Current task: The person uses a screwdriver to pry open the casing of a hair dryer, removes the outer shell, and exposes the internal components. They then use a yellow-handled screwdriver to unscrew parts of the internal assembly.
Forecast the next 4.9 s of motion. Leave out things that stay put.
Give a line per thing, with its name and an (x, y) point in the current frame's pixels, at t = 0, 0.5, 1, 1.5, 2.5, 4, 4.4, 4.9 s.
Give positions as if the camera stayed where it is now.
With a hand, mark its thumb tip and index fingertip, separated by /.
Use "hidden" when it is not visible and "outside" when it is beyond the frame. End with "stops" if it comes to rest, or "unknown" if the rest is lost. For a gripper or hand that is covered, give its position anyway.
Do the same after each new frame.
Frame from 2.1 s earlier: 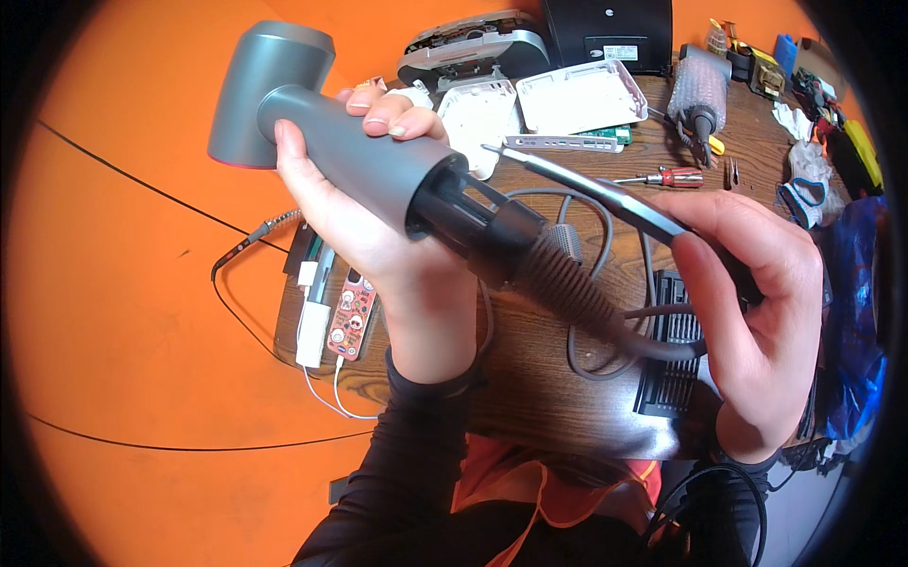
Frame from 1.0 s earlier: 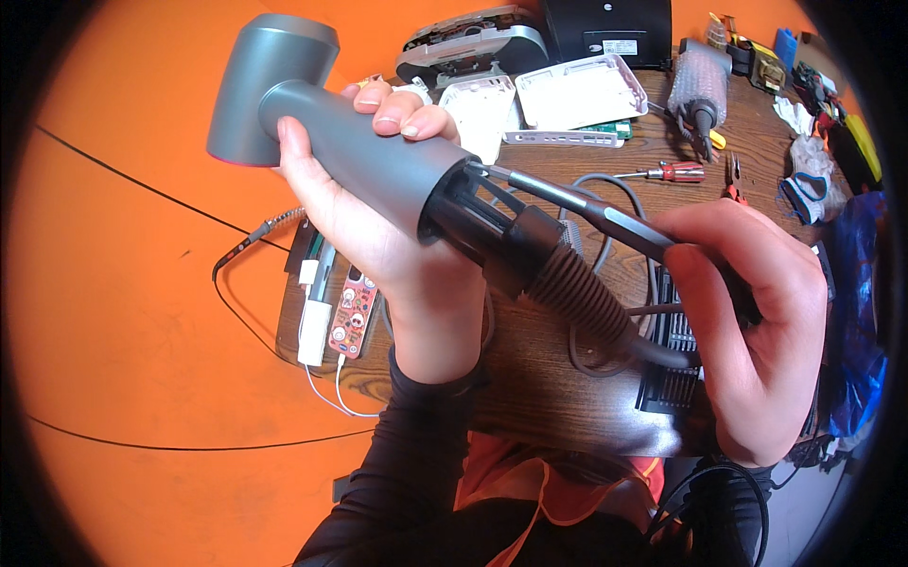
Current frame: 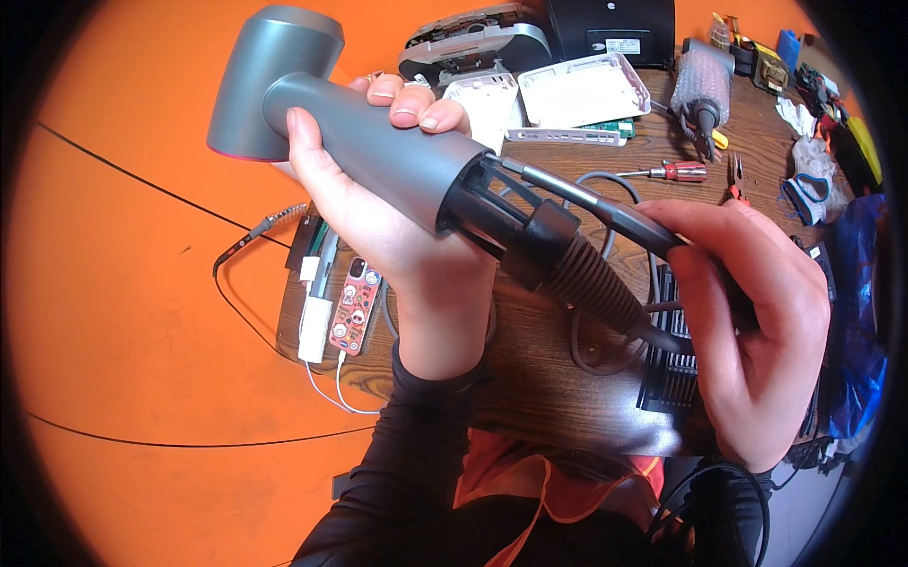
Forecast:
gray and pink hair dryer: (369, 145) (376, 145) (378, 146) (379, 146) (391, 141) (395, 141) (406, 141) (409, 142)
dark gray precision screwdriver: (624, 220) (630, 227) (629, 218) (641, 223) (632, 212) (646, 216) stops
left hand: (283, 120)/(350, 91) (288, 119)/(357, 88) (289, 120)/(361, 89) (291, 119)/(362, 91) (299, 116)/(376, 86) (298, 113)/(380, 80) (312, 104)/(397, 88) (316, 104)/(403, 88)
right hand: (686, 243)/(668, 209) (682, 270)/(662, 224) (683, 264)/(662, 209) (687, 240)/(664, 190) (687, 260)/(673, 218) (688, 229)/(682, 204) (690, 237)/(686, 213) (684, 233)/(677, 202)

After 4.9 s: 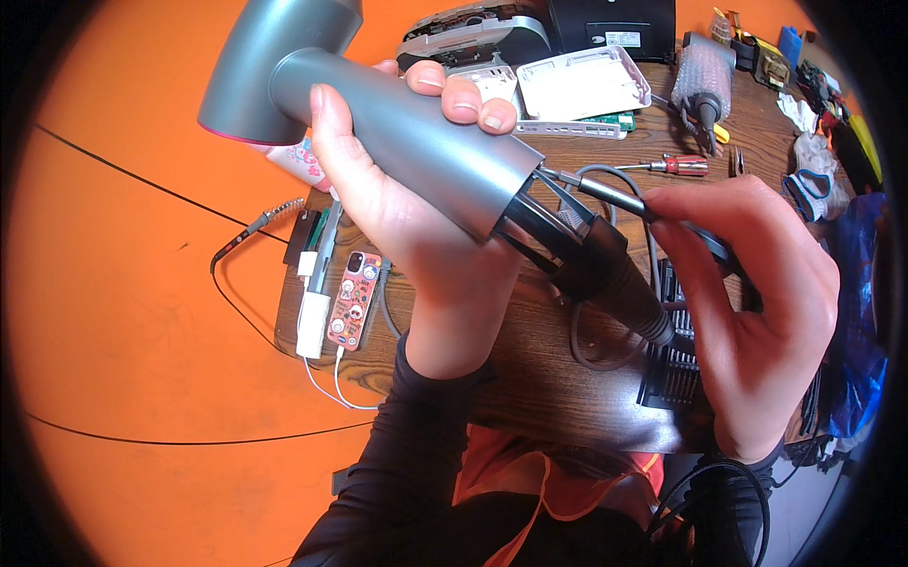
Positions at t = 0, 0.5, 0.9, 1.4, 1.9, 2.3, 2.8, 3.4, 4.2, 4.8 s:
gray and pink hair dryer: (403, 133) (409, 133) (467, 119) (446, 102) (507, 102) (517, 102) (515, 97) (563, 165) (381, 104) (371, 116)
dark gray precision screwdriver: (644, 210) (692, 204) (692, 164) (651, 148) (666, 154) (668, 156) (670, 142) (626, 217) (589, 271) (689, 167)
left hand: (308, 95)/(397, 78) (317, 98)/(403, 73) (367, 82)/(455, 54) (373, 72)/(449, 57) (455, 45)/(504, 61) (467, 43)/(512, 57) (474, 48)/(515, 68) (451, 33)/(485, 48) (341, 65)/(356, 69) (327, 89)/(369, 79)
right hand: (687, 226)/(679, 194) (676, 219)/(674, 200) (628, 199)/(610, 204) (593, 170)/(578, 171) (605, 169)/(600, 174) (614, 164)/(604, 168) (616, 159)/(617, 156) (728, 78)/(703, 97) (593, 277)/(597, 277) (687, 182)/(690, 170)

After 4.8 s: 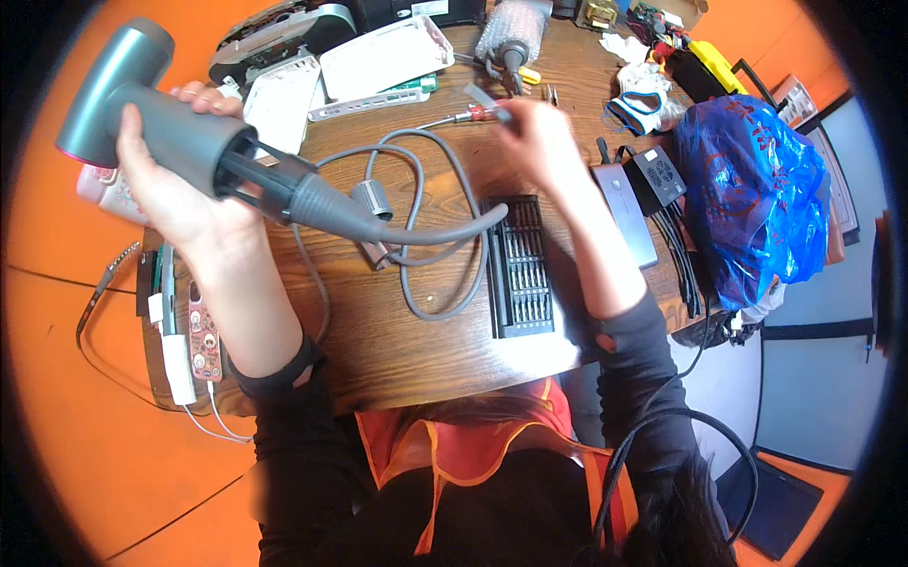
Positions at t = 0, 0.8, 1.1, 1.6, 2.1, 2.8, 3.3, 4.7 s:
gray and pink hair dryer: (173, 133) (221, 282) (237, 299) (259, 329) (270, 350) (223, 293) (267, 338) (282, 318)
dark gray precision screwdriver: (497, 111) (794, 444) (782, 424) (479, 395) (488, 396) (609, 295) (595, 295) (570, 402)
left hand: (134, 116)/(170, 96) (195, 267)/(225, 246) (205, 301)/(235, 270) (228, 335)/(258, 299) (228, 355)/(254, 314) (320, 294)/(240, 227) (416, 366)/(305, 281) (416, 348)/(326, 280)

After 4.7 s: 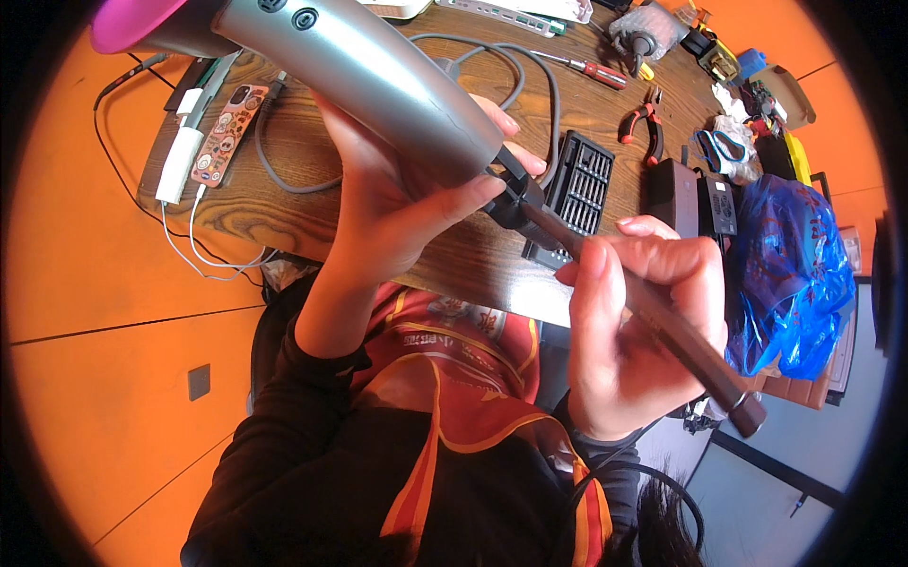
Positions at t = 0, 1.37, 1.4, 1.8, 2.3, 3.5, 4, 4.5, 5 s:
gray and pink hair dryer: (366, 74) (396, 74) (399, 76) (406, 67) (408, 64) (419, 70) (430, 69) stops
dark gray precision screwdriver: (638, 298) (634, 225) (628, 222) (608, 215) (609, 220) (590, 215) (591, 211) (569, 196) (625, 222)
left hand: (486, 177)/(432, 68) (522, 167)/(429, 54) (522, 167)/(433, 55) (508, 164)/(394, 55) (510, 161)/(394, 48) (515, 171)/(394, 55) (520, 174)/(401, 56) stops
right hand: (586, 244)/(614, 253) (657, 224)/(639, 220) (651, 223)/(629, 218) (616, 227)/(603, 194) (630, 202)/(610, 171) (614, 237)/(623, 231) (621, 244)/(621, 226) (607, 238)/(605, 218) (594, 242)/(591, 208)

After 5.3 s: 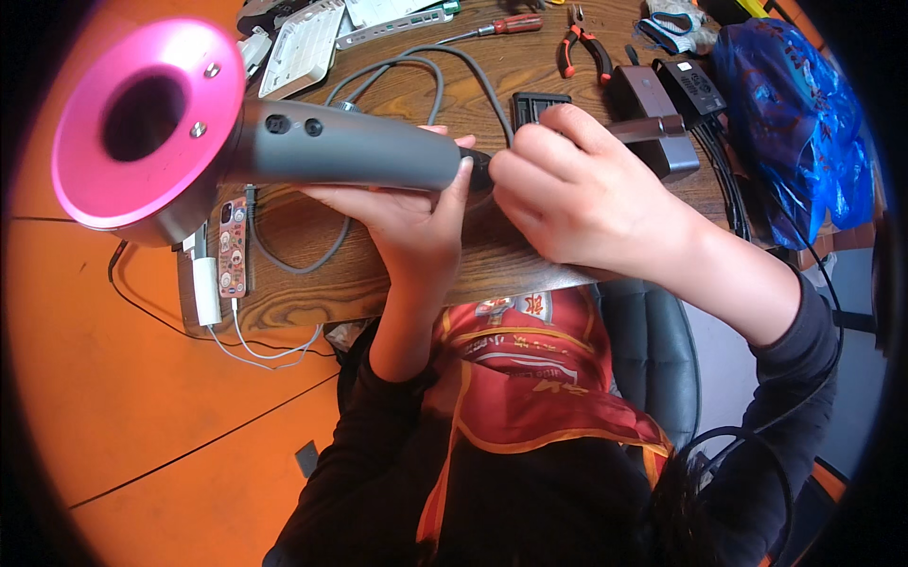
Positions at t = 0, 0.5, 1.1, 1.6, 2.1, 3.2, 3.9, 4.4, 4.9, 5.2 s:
gray and pink hair dryer: (321, 143) (287, 180) (301, 183) (286, 222) (287, 222) (300, 208) (303, 210) (312, 213) (311, 218) (295, 227)
dark gray precision screwdriver: (610, 136) (469, 48) (469, 14) (597, 48) (556, 94) (448, 23) (497, 36) (541, 90) (593, 126) (654, 127)
left hand: (465, 161)/(289, 157) (412, 148)/(279, 192) (436, 142)/(305, 181) (417, 162)/(332, 152) (416, 166)/(362, 144) (418, 160)/(313, 200) (438, 157)/(392, 140) (447, 160)/(415, 142) (458, 165)/(425, 146) (444, 172)/(385, 149)
right hand: (530, 205)/(524, 195) (457, 117)/(422, 99) (444, 117)/outside (552, 62)/(581, 0) (472, 129)/(513, 80) (420, 121)/outside (444, 125)/(454, 39) (477, 119)/(494, 4) (469, 149)/(491, 139) (587, 122)/(634, 65)

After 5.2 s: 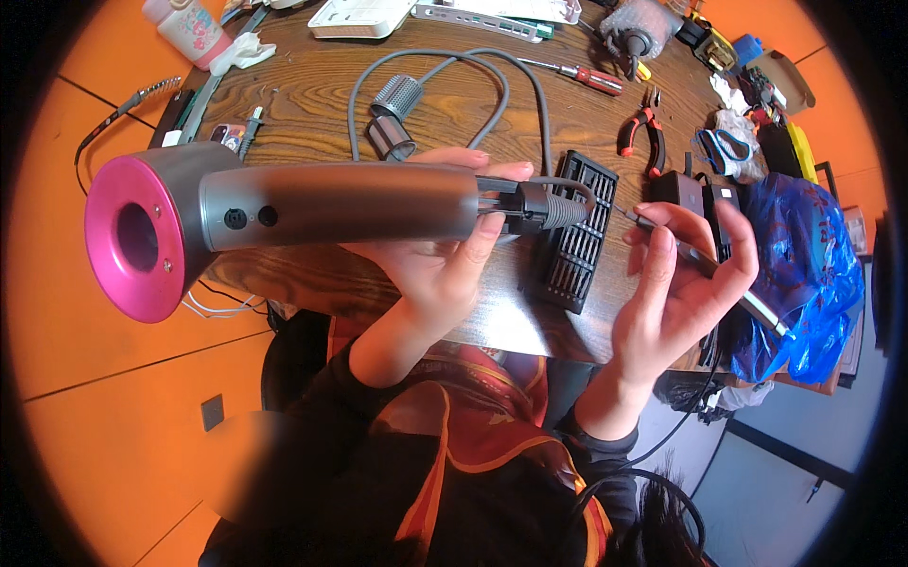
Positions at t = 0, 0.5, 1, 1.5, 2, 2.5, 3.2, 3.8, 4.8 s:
gray and pink hair dryer: (309, 203) (320, 190) (316, 189) (315, 197) (313, 186) (323, 173) (321, 169) (321, 171) (326, 176)
dark gray precision screwdriver: (707, 266) (693, 243) (677, 307) (638, 333) (647, 322) (651, 270) (663, 252) (677, 239) (656, 250)
left hand: (499, 213)/(455, 162) (458, 201)/(427, 134) (496, 218)/(382, 146) (498, 222)/(443, 159) (499, 212)/(419, 154) (469, 193)/(370, 144) (486, 193)/(325, 156) (494, 191)/(323, 150) (497, 193)/(334, 146)
right hand: (653, 231)/(718, 204) (661, 253)/(663, 237) (712, 387)/(742, 347) (606, 379)/(681, 352) (593, 333)/(672, 288) (608, 265)/(823, 187) (645, 249)/(825, 196) (687, 242)/(852, 240) (656, 279)/(769, 260)

